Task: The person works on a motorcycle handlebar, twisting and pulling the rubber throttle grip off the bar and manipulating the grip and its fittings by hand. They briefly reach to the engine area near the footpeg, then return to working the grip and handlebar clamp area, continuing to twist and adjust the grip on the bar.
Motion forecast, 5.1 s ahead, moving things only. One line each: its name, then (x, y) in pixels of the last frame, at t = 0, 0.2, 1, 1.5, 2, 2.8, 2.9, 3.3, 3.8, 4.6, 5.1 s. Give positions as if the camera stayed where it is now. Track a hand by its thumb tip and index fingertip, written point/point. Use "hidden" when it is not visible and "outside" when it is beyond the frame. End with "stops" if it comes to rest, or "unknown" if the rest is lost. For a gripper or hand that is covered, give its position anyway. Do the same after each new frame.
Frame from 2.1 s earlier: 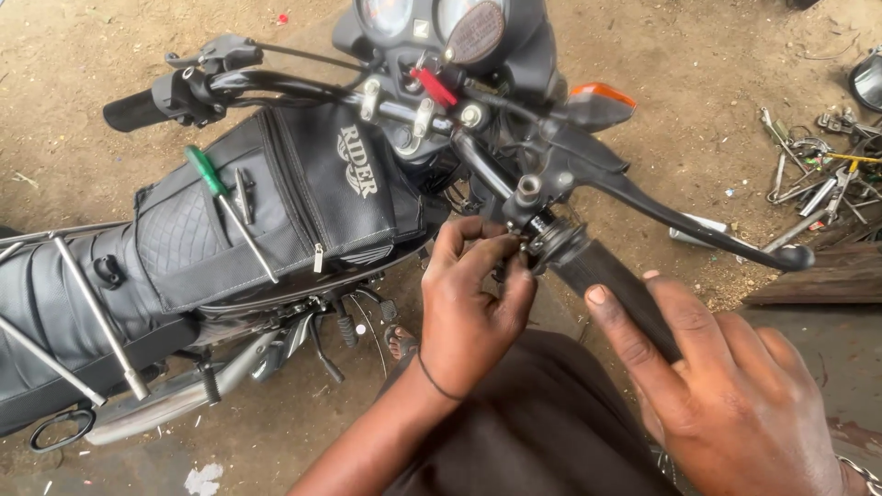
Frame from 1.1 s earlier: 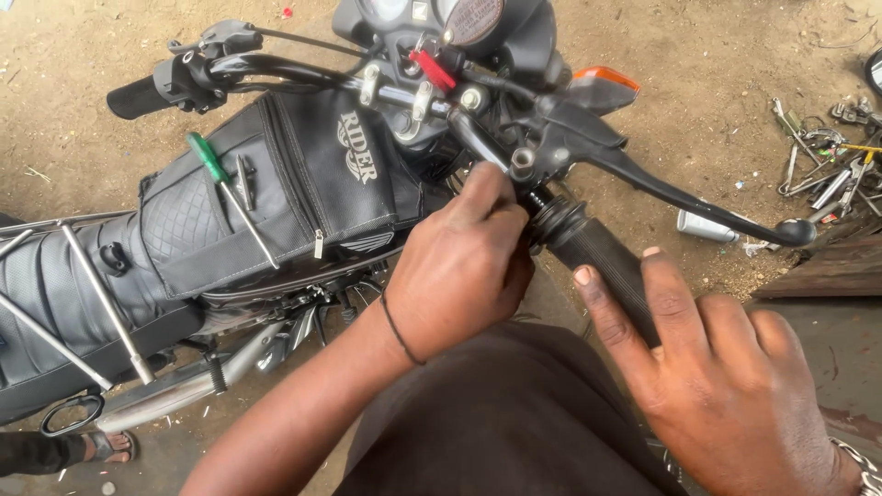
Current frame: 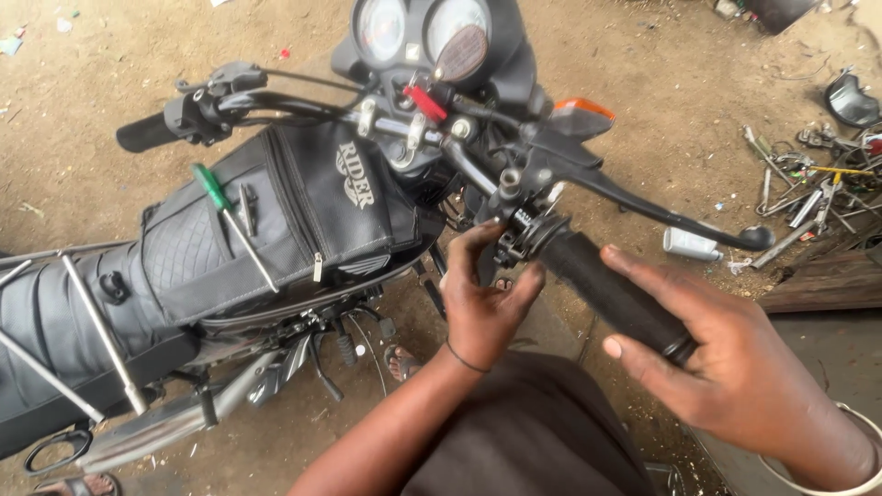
black rubber throttle grip: (608, 289) (600, 285) (621, 280) (614, 277) (646, 262) (612, 302) (607, 314) (597, 346) (585, 343) (581, 366) (581, 366)
black switch housing body: (506, 256) (507, 260) (529, 237) (542, 222) (554, 233) (561, 225) (562, 234) (557, 229) (551, 234) stops
left hand: (543, 269)/(491, 228) (537, 273)/(483, 225) (545, 261)/(548, 196) (549, 270)/(564, 198) (583, 254)/(577, 195) (600, 233)/(531, 214) (583, 226)/(507, 234) (556, 221)/(509, 253) (556, 215)/(472, 242) (548, 222)/(493, 229) (568, 221)/(512, 231)
right hand: (614, 348)/(610, 254) (634, 338)/(614, 247) (553, 260)/(541, 220) (550, 263)/(546, 220) (570, 253)/(562, 209) (576, 245)/(571, 201) (577, 254)/(572, 211) (569, 257)/(566, 214) (554, 261)/(545, 242) (551, 265)/(541, 234) (556, 269)/(554, 234)

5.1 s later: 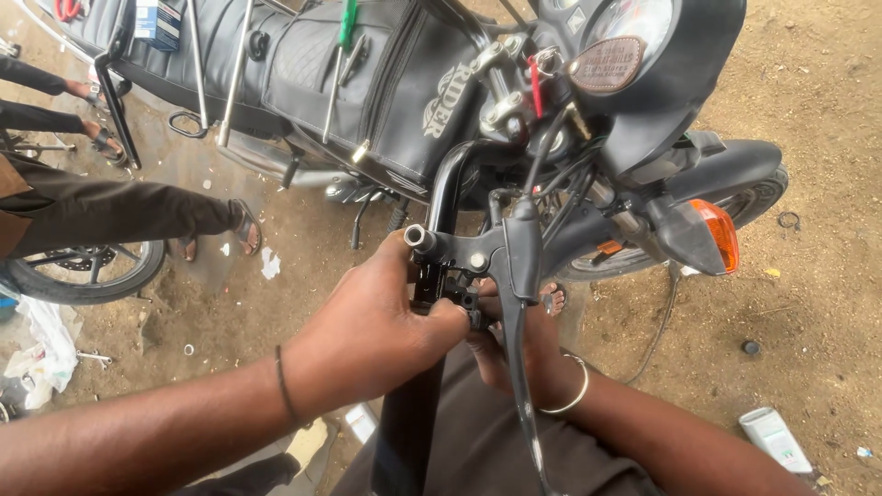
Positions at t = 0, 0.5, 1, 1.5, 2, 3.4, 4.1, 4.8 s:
black rubber throttle grip: (409, 411) (409, 411) (409, 411) (409, 411) (409, 411) (420, 382) (422, 420) (422, 420)
black switch housing body: (456, 298) (469, 307) (449, 303) (453, 303) (463, 311) (436, 293) (440, 302) (444, 318)
left hand: (454, 307)/(434, 263) (468, 316)/(455, 278) (432, 290)/(398, 239) (461, 294)/(450, 294) (457, 310)/(443, 313) (441, 367)/(455, 370) (451, 300)/(416, 250) (440, 314)/(449, 296)
right hand: (459, 328)/(474, 301) (455, 337)/(479, 303) (449, 332)/(470, 302) (447, 333)/(462, 302) (454, 344)/(473, 314) (456, 324)/(462, 296) (457, 335)/(465, 304) (454, 348)/(464, 315)

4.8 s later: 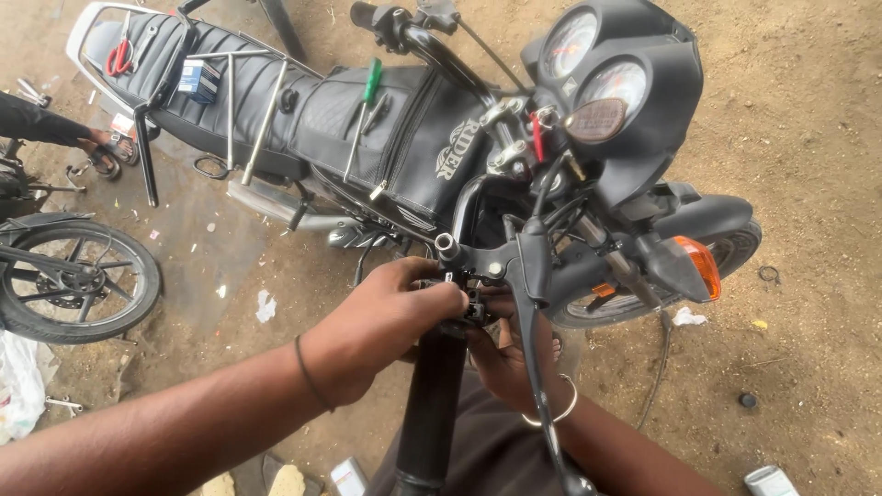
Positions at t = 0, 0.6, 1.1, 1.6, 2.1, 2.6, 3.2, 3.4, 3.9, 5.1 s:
black rubber throttle grip: (431, 405) (427, 398) (431, 398) (435, 397) (439, 401) (439, 397) (446, 397) (463, 394) (457, 396) (470, 376)
left hand: (461, 289)/(463, 286) (414, 300)/(460, 320) (412, 300)/(455, 306) (432, 292)/(465, 315) (437, 296)/(465, 310) (441, 295)/(469, 303) (429, 284)/(466, 300) (436, 289)/(465, 309) (437, 287)/(463, 307) (429, 291)/(467, 309)
right hand: (465, 333)/(475, 304) (457, 332)/(472, 305) (471, 344)/(476, 298) (485, 372)/(499, 320) (462, 374)/(473, 308) (499, 388)/(520, 335) (525, 454)/(502, 409) (473, 440)/(470, 400) (455, 432)/(466, 385) (472, 406)/(499, 339)

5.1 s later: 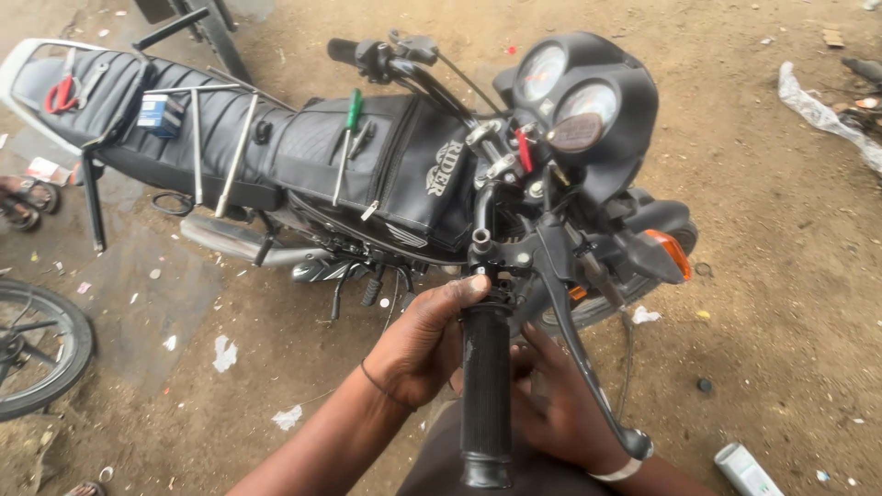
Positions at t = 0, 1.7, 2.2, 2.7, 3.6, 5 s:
black switch housing body: (491, 292) hidden hidden (490, 272) (482, 253) (497, 258)
small curved black housing cap: (262, 132) (262, 132) (270, 100) outside (518, 255) (510, 268)
right hand: (503, 398)/(529, 326) (302, 178)/(300, 165) (240, 133)/(244, 99) (294, 13)/outside (504, 285)/(485, 235) (519, 333)/(548, 261)

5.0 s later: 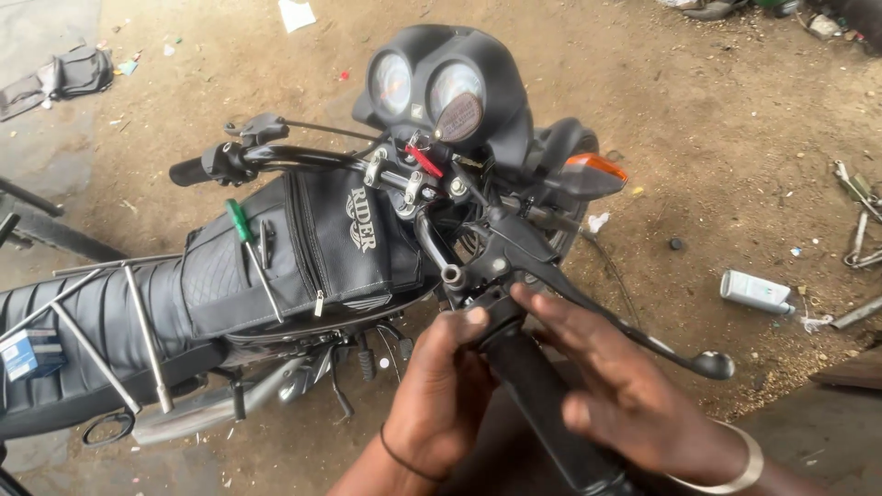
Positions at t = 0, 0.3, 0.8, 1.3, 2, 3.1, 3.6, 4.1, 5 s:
black switch housing body: (478, 322) (503, 328) (517, 330) hidden hidden hidden hidden hidden hidden
small curved black housing cap: (493, 311) (536, 314) (552, 317) (569, 327) (581, 320) (568, 305) (588, 302) (574, 316) (574, 311)
left hand: (473, 314)/(497, 314) (484, 319)/(510, 311) (503, 325)/(519, 323) (524, 297)/(523, 310) (542, 296)/(530, 327) (519, 290)/(506, 317) (531, 294)/(539, 308) (532, 299)/(527, 306) (533, 299)/(530, 299)
right hand: (562, 403)/(533, 301) (540, 354)/(534, 293) (534, 337)/(534, 303) (545, 325)/(539, 307) (546, 342)/(542, 297) (543, 352)/(529, 300) (550, 343)/(539, 307) (541, 364)/(516, 318) (535, 366)/(507, 312)

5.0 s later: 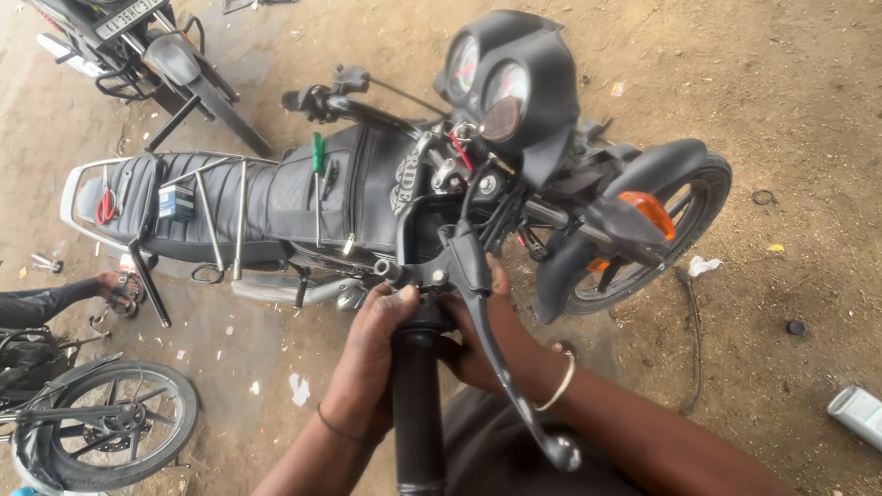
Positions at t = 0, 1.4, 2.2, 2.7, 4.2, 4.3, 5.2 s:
black switch housing body: hidden (429, 316) (428, 295) (426, 298) (431, 301) (433, 298) (437, 308)
small curved black housing cap: (422, 314) (414, 312) (405, 282) (401, 290) (414, 291) stops
left hand: (404, 289)/(422, 288) (419, 293)/(391, 280) (421, 299)/(384, 264) (414, 302)/(380, 279) (397, 284)/(390, 285) (394, 285)/(387, 282) (394, 282)/(420, 289)
right hand: (431, 347)/(417, 292) (431, 343)/(420, 311) (419, 326)/(407, 296) (422, 336)/(409, 302) (428, 316)/(420, 298) (427, 310)/(419, 292) (420, 320)/(415, 296)

